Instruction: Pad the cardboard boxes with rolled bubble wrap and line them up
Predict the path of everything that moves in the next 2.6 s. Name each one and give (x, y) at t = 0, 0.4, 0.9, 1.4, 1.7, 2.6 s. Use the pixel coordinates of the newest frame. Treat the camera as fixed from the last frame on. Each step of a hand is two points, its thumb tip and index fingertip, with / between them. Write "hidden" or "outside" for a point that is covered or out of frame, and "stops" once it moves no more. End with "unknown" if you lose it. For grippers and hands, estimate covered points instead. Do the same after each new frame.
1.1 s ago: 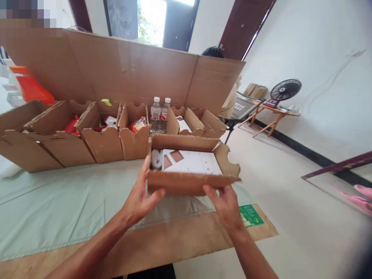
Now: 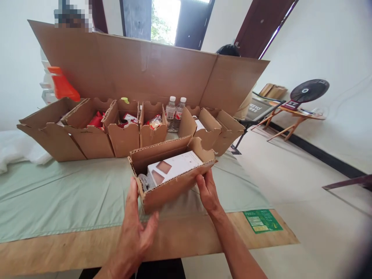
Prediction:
cardboard box holding a white carton: (171, 172) (170, 158) (180, 155) (182, 139) (181, 132) (175, 123)
cardboard box holding yellow and red snack packets: (153, 126) (153, 126) (153, 126) (153, 126) (153, 126) (150, 137)
left hand: (153, 209)/(135, 182) (166, 209)/(155, 181) (183, 216)/(177, 186) (188, 185)/(184, 161) (186, 173)/(184, 153) (138, 242)/(145, 228)
right hand: (197, 173)/(198, 159) (192, 153)/(196, 142) (199, 147)/(191, 136) (200, 151)/(189, 155) (197, 152)/(188, 157) (160, 149)/(156, 152)

